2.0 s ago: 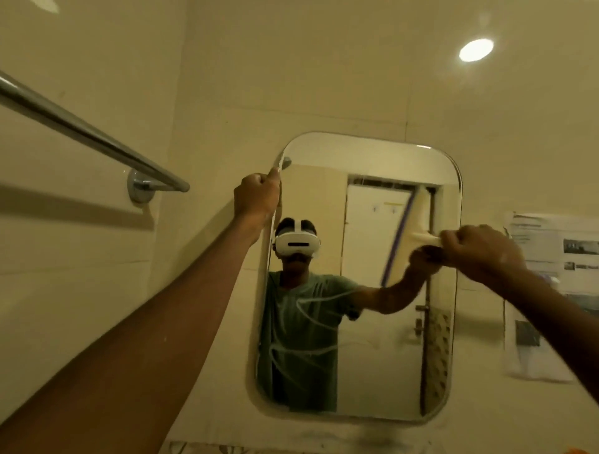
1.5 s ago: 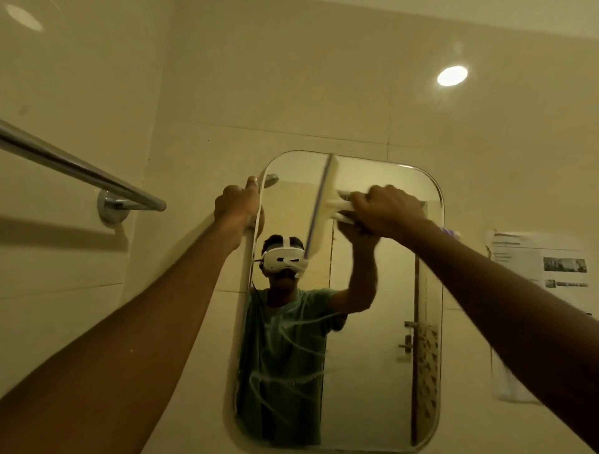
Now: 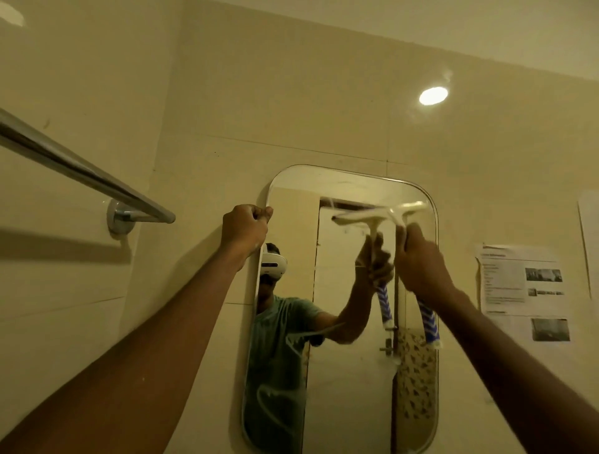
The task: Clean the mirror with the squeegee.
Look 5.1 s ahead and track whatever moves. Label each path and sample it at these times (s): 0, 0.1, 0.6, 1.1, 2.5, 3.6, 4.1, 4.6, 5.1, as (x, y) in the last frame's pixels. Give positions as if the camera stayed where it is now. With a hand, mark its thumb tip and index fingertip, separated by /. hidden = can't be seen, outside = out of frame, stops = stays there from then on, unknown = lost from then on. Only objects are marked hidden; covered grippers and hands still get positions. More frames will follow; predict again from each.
white squeegee with blue striped handle: (402, 227) (400, 252) (409, 242) (416, 227) (339, 269) (398, 298) (407, 290) (414, 326) (372, 224)
left hand: (271, 205)/(268, 220) (269, 205)/(267, 221) (269, 205)/(265, 219) (270, 206)/(267, 221) (242, 184)/(266, 226) (263, 191)/(266, 226) (264, 194)/(263, 230) (262, 202)/(268, 235) (250, 200)/(265, 223)
right hand: (395, 235)/(394, 240) (392, 261)/(391, 269) (403, 235)/(400, 260) (412, 219)/(405, 245) (327, 269)/(325, 291) (393, 291)/(389, 323) (403, 286)/(399, 318) (412, 327)/(403, 354) (369, 225)/(364, 240)

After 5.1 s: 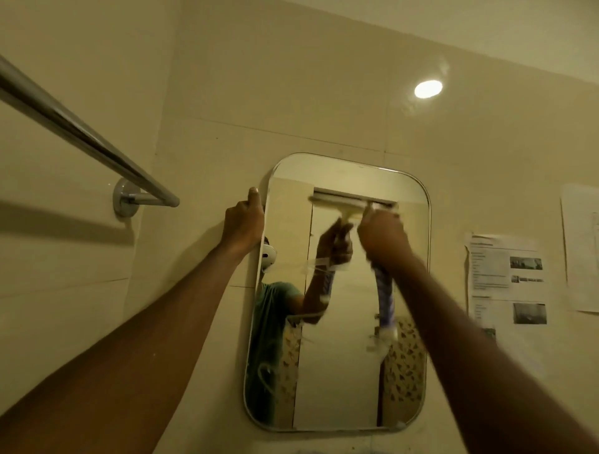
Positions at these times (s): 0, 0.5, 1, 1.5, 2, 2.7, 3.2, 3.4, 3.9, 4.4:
white squeegee with blue striped handle: (370, 212) (341, 178) (327, 255) (358, 284) (397, 304) (407, 272) (407, 330) (401, 218) (369, 308) (340, 358)
left hand: (253, 186)/(267, 210) (242, 191)/(268, 213) (248, 194)/(264, 221) (254, 216)/(260, 249) (256, 215)/(262, 247) (245, 219)/(261, 252) (248, 231)/(259, 258) (244, 229)/(256, 261) (245, 231)/(257, 258) (246, 239)/(256, 272)
right hand: (367, 212)/(362, 227) (336, 168)/(332, 186) (325, 244)/(314, 270) (354, 277)/(344, 303) (394, 299)/(385, 325) (403, 263)/(395, 287) (406, 324)/(397, 354) (398, 203)/(389, 230) (367, 299)/(356, 329) (341, 358)/(326, 384)

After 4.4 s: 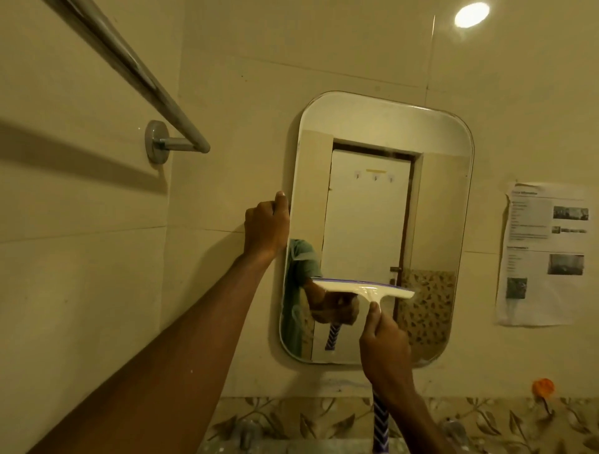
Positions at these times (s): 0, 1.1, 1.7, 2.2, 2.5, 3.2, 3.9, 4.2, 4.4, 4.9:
white squeegee with blue striped handle: (374, 302) (350, 321) (423, 309) (430, 322) (458, 237) (441, 310) (421, 357) (411, 300) (388, 355) (349, 349)
left hand: (279, 187)/(289, 220) (278, 194)/(287, 228) (280, 207)/(285, 240) (280, 207)/(287, 239) (279, 208)/(287, 239) (278, 212)/(288, 243) (277, 210)/(288, 240) (279, 211)/(288, 238) (281, 212)/(287, 241) (278, 213)/(285, 242)
right hand: (375, 302)/(361, 325) (347, 325)/(333, 343) (424, 309)/(410, 328) (430, 322)/(414, 339) (459, 232)/(443, 260) (442, 308)/(424, 327) (424, 354)/(412, 386) (414, 297)/(395, 319) (392, 356)/(376, 384) (348, 353)/(334, 375)

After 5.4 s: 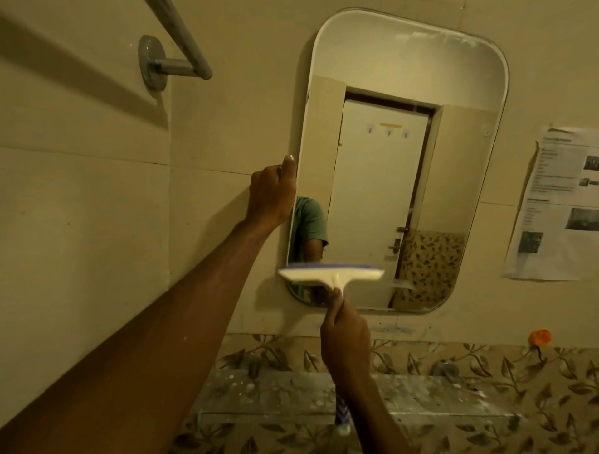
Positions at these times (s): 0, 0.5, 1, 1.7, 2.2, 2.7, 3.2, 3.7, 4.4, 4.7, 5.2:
white squeegee with blue striped handle: (337, 288) (350, 270) (410, 285) (418, 301) (307, 299) (343, 269) (370, 297) (391, 307) (430, 310) (471, 332) (453, 321)
left hand: (287, 153)/(292, 186) (288, 152)/(292, 188) (285, 167)/(298, 197) (285, 177)/(297, 197) (283, 175)/(301, 200) (286, 176)/(302, 200) (287, 178)/(305, 201) (287, 183)/(304, 198) (288, 194)/(299, 207) (301, 196)/(297, 201) (322, 210)/(297, 200)
right hand: (336, 293)/(323, 308) (350, 271)/(335, 293) (411, 282)/(395, 308) (419, 300)/(408, 328) (304, 300)/(327, 319) (350, 267)/(360, 291) (372, 298)/(374, 327) (398, 305)/(403, 319) (440, 304)/(451, 329) (479, 335)/(481, 331) (456, 310)/(459, 353)

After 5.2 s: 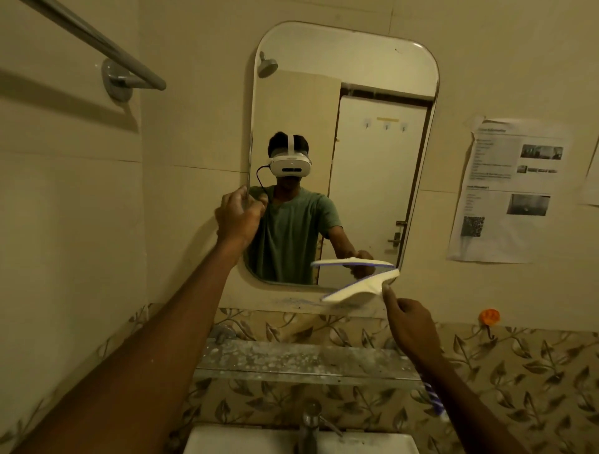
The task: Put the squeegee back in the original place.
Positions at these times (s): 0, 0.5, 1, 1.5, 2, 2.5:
white squeegee with blue striped handle: (383, 294) (405, 363) outside outside outside outside
left hand: (264, 197)/(250, 190) (300, 315)/(298, 288) outside outside outside outside
right hand: (385, 284)/(387, 322) (403, 363)/(395, 376) outside outside outside outside

